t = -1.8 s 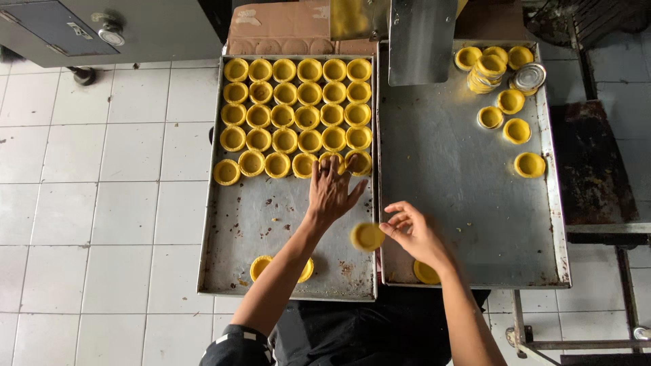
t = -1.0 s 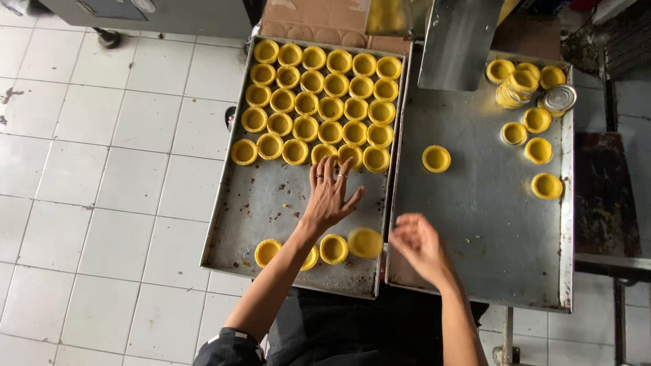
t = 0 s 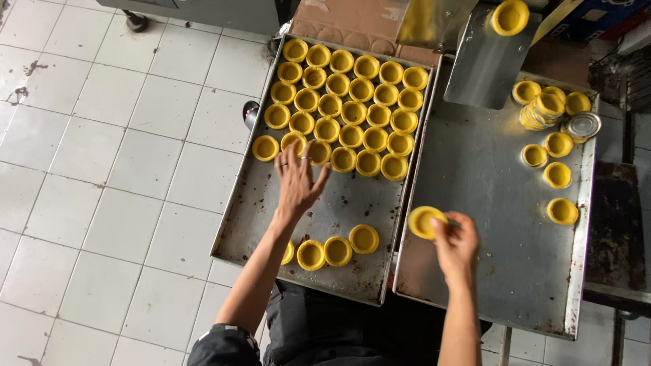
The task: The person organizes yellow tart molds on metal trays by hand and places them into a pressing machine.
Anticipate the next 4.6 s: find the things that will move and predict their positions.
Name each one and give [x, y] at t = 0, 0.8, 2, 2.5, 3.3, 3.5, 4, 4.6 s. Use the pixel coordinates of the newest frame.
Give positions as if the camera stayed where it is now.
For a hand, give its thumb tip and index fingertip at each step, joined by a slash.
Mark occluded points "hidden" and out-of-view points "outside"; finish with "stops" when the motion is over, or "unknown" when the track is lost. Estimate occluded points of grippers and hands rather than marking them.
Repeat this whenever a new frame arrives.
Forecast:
yellow tart mold: [284, 251] [284, 243] [249, 209] [249, 209] [242, 213] [243, 206] [256, 162] [263, 160]
yellow tart mold: [311, 255] [314, 251] [275, 215] [275, 215] [269, 217] [271, 211] [283, 167] [287, 166]
yellow tart mold: [338, 251] [338, 251] [290, 237] [305, 206] [310, 176] stops
yellow tart mold: [364, 239] [364, 239] [365, 240] [363, 189] stops
yellow tart mold: [425, 222] [373, 201] [383, 218] [392, 191] stops
yellow tart mold: [511, 17] [460, 142] [338, 249] [334, 206] [336, 182] stops
yellow tart mold: hidden hidden [453, 158] [453, 158] [439, 195] [353, 266] [353, 266] [306, 242]
yellow tart mold: hidden hidden hidden [449, 144] [449, 144] [449, 144] [449, 144] [468, 216]
yellow tart mold: hidden hidden hidden hidden [476, 76] [476, 76] [454, 166] [329, 262]
left hand: [332, 165]/[314, 140] [317, 286]/[319, 261] [308, 286]/[311, 256] [342, 232]/[332, 202] [293, 242]/[283, 216] [279, 243]/[270, 213] [292, 193]/[279, 162] [320, 304]/[320, 273]
right hand: [434, 220]/[446, 214] [451, 149]/[474, 141] [362, 255]/[366, 236] [348, 217]/[371, 189] [446, 200]/[457, 194] [438, 181]/[448, 183] [460, 171]/[469, 167] [473, 217]/[495, 206]

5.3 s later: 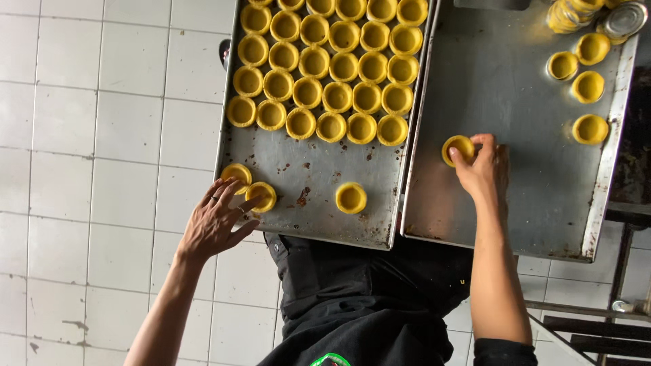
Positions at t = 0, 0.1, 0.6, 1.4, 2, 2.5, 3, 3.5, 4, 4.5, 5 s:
yellow tart mold: [236, 178] [234, 177] [244, 159] [303, 151] [308, 153] [297, 151] stops
yellow tart mold: [351, 197] [351, 197] [344, 191] [355, 157] stops
yellow tart mold: [260, 196] [262, 189] [276, 167] [330, 155] stops
yellow tart mold: [458, 150] [457, 155] [369, 169] [390, 158] stops
yellow tart mold: hidden hidden [483, 18] [483, 18] [403, 180] [314, 214] [311, 204] [246, 177] [239, 139] stops
yellow tart mold: hidden hidden hidden hidden [469, 131] [443, 143] [336, 222] [275, 180] [267, 144] stops
yellow tart mold: hidden hidden hidden hidden hidden hidden [470, 55] [470, 55] [465, 90] [442, 191] [346, 213]
left hand: [260, 222]/[259, 202] [261, 216]/[261, 194] [283, 199]/[279, 169] [339, 188]/[336, 156] [323, 203]/[318, 166] [319, 254]/[320, 228] [335, 258]/[331, 229] [283, 207]/[270, 177] [286, 168]/[270, 136] [340, 199]/[329, 162] [336, 184]/[323, 156]
right hand: [453, 150]/[475, 139] [463, 149]/[474, 146] [350, 207]/[347, 183] [397, 139]/[409, 126] [408, 180]/[411, 165] [456, 140]/[463, 137] [411, 179]/[414, 171] [352, 180]/[365, 159] [442, 116]/[451, 99] [446, 187]/[462, 186] [439, 107]/[458, 78]

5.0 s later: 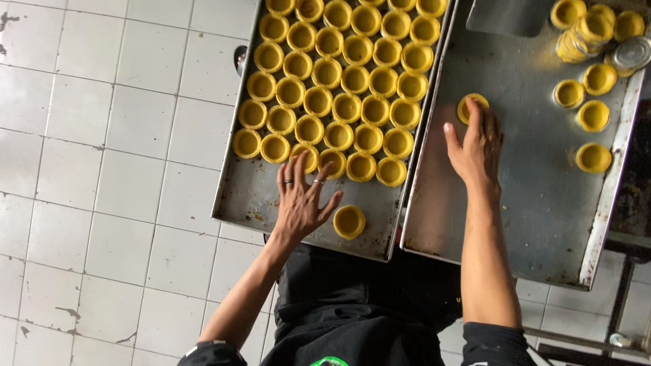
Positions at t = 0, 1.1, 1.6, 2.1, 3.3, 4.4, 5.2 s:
yellow tart mold: [349, 222] [321, 223] [300, 204] [288, 197] [258, 182] [253, 177] [253, 177]
yellow tart mold: [473, 108] [341, 207] [341, 207] [337, 219] [296, 187] [279, 192] [280, 191]
yellow tart mold: hidden [470, 113] [437, 157] [362, 225] [362, 225] [325, 222] [312, 201]
yellow tart mold: hidden hidden hidden hidden [477, 77] [477, 77] [328, 227]
yellow tart mold: hidden hidden hidden hidden hidden [461, 145] [370, 220]
left hand: [341, 193]/[331, 164] [342, 248]/[340, 218] [320, 234]/[316, 208] [316, 237]/[305, 201] [296, 218]/[290, 192] [324, 258]/[325, 228] [305, 234]/[300, 207]
right hand: [448, 126]/[468, 99] [470, 135]/[485, 120] [444, 156]/[455, 149] [338, 219]/[343, 216] [475, 97]/[480, 105] [468, 145]/[479, 143] [327, 253]/[333, 220]

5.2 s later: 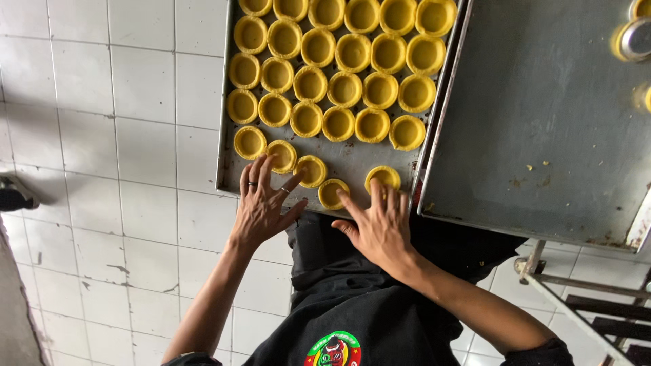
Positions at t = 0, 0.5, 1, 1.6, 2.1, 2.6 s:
yellow tart mold: [250, 142] [250, 142] [250, 142] [260, 159] [234, 170] [243, 164]
yellow tart mold: [280, 157] [298, 159] [300, 153] [294, 155] stops
yellow tart mold: [309, 171] [331, 159] [332, 159] [326, 159] stops
yellow tart mold: [334, 194] [367, 157] stops
yellow tart mold: [382, 181] [401, 163] stops
yellow tart mold: hidden outside outside [481, 154] [288, 187] [275, 188]
left hand: [309, 203]/[301, 174] [337, 198]/[333, 163] [342, 195]/[339, 159] [288, 199]/[271, 168] [247, 197]/[242, 175] [268, 208]/[265, 195]
right hand: [332, 223]/[338, 187] [343, 191]/[378, 152] [475, 55]/[489, 47] [486, 154]/[503, 147] [350, 192]/[353, 168] [475, 162]/[481, 152]

